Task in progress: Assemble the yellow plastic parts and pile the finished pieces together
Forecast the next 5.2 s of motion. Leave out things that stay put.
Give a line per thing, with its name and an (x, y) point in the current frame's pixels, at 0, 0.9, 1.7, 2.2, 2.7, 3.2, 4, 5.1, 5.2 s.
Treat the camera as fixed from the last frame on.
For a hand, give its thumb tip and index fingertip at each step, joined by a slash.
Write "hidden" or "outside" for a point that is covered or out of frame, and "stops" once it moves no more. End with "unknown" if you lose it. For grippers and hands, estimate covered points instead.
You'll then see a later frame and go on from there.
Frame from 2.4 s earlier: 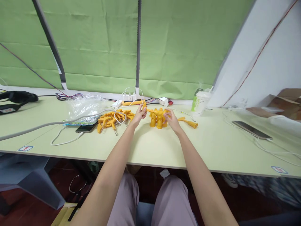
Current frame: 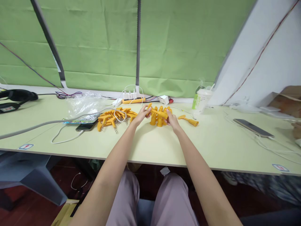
yellow T-shaped plunger handle: (151, 109) (185, 118) (190, 117) stops
yellow flared plastic barrel: (163, 115) (196, 123) (199, 124) stops
yellow T-shaped plunger handle: hidden hidden hidden (128, 112) (128, 102) (146, 106) (147, 108) (152, 111) (151, 110)
yellow flared plastic barrel: hidden (165, 120) (166, 120) (169, 123) (176, 113) (171, 112) (169, 113) (166, 116) (165, 115)
left hand: (152, 107)/(151, 108) (137, 111)/(138, 109) (133, 115)/(135, 116) (134, 115)/(134, 115) (131, 100)/(128, 101) (145, 102)/(146, 106) (147, 104)/(148, 107) (153, 107)/(153, 110) (152, 107)/(152, 109)
right hand: (166, 108)/(164, 117) (192, 122)/(193, 121) (168, 118)/(168, 115) (168, 120)/(168, 117) (173, 111)/(174, 110) (170, 111)/(171, 110) (174, 109)/(170, 112) (169, 113)/(167, 114) (166, 117)/(167, 111)

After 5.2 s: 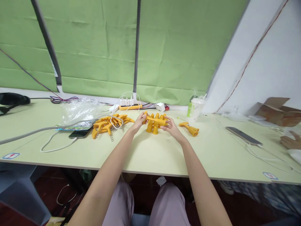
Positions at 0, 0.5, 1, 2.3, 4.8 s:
yellow T-shaped plunger handle: (147, 117) (146, 116) (148, 116) (157, 120) (152, 123)
yellow flared plastic barrel: (161, 122) (159, 121) (161, 120) (172, 125) (162, 127)
left hand: (149, 114)/(149, 116) (147, 113)/(147, 115) (148, 113)/(149, 115) (159, 116)/(158, 117) (153, 115)/(155, 118)
right hand: (162, 124)/(163, 118) (162, 124)/(164, 118) (161, 123)/(163, 119) (175, 121)/(174, 125) (161, 128)/(161, 127)

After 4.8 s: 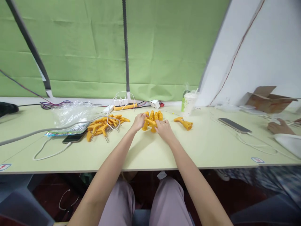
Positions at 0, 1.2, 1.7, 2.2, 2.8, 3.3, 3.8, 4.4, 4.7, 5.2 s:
yellow T-shaped plunger handle: (146, 121) (181, 122) stops
yellow flared plastic barrel: (156, 125) (189, 125) stops
yellow T-shaped plunger handle: hidden hidden (114, 120) (115, 109) (150, 119) (148, 119) (134, 112) (140, 116) stops
yellow flared plastic barrel: (153, 129) (153, 129) (151, 130) (158, 123) (163, 122) (166, 117) (160, 118) (156, 117) stops
left hand: (146, 113)/(148, 117) (123, 121)/(121, 119) (122, 118)/(122, 120) (118, 111)/(119, 110) (155, 121)/(159, 122) (149, 115)/(147, 113) (131, 112)/(131, 109) (138, 114)/(138, 110) stops
right hand: (155, 126)/(155, 125) (184, 124)/(189, 122) (149, 135)/(150, 129) (155, 124)/(155, 121) (156, 120)/(156, 119) (162, 112)/(162, 114) (160, 120)/(159, 116) (155, 118)/(157, 115) (155, 118)/(157, 115) (157, 116)/(156, 118)

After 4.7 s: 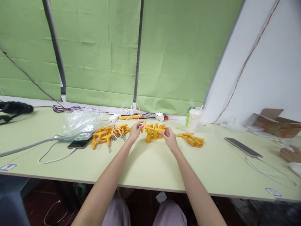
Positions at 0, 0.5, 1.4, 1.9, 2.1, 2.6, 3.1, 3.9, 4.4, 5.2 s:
left hand: (144, 126)/(144, 121) (145, 126)/(146, 121) (143, 125)/(142, 122) (143, 125)/(142, 121) (142, 125)/(142, 121) (142, 124)/(141, 121) (145, 126)/(143, 123) (144, 125)/(144, 128) (148, 126)/(144, 128) (147, 130)/(147, 130)
right hand: (159, 132)/(162, 129) (162, 130)/(160, 132) (160, 133)/(161, 124) (157, 132)/(159, 123) (157, 131)/(157, 127) (156, 134)/(158, 126) (160, 129)/(159, 130) (164, 126)/(158, 131) (160, 130)/(157, 130) (160, 131)/(158, 132)

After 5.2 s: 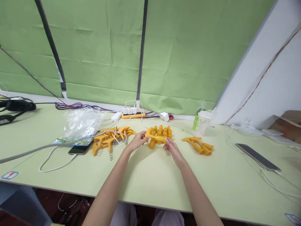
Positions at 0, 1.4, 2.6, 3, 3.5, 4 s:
yellow T-shaped plunger handle: (149, 135) (147, 132) (192, 146) (195, 137) stops
yellow flared plastic barrel: (161, 139) (159, 138) (204, 148) (208, 145) stops
yellow T-shaped plunger handle: hidden hidden hidden hidden (120, 130) (124, 119)
yellow flared plastic barrel: (151, 144) (151, 144) (151, 144) (151, 144) (151, 144) (142, 137)
left hand: (150, 137)/(151, 136) (152, 136)/(147, 131) (125, 135)/(124, 131) (123, 133)/(123, 129) (123, 130)/(124, 128) (126, 120)/(123, 119)
right hand: (165, 138)/(162, 137) (162, 138)/(159, 136) (194, 148)/(191, 143) (194, 138)/(194, 134) (153, 144)/(151, 140) (162, 136)/(160, 131)

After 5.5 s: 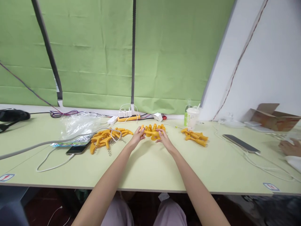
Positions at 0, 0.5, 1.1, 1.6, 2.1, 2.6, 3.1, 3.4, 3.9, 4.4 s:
right hand: (157, 131)/(155, 130) (157, 131)/(156, 133) (154, 134)/(155, 128) (156, 133)/(157, 126) (158, 130)/(156, 128) (159, 130)/(156, 137) (155, 132)/(156, 132) stops

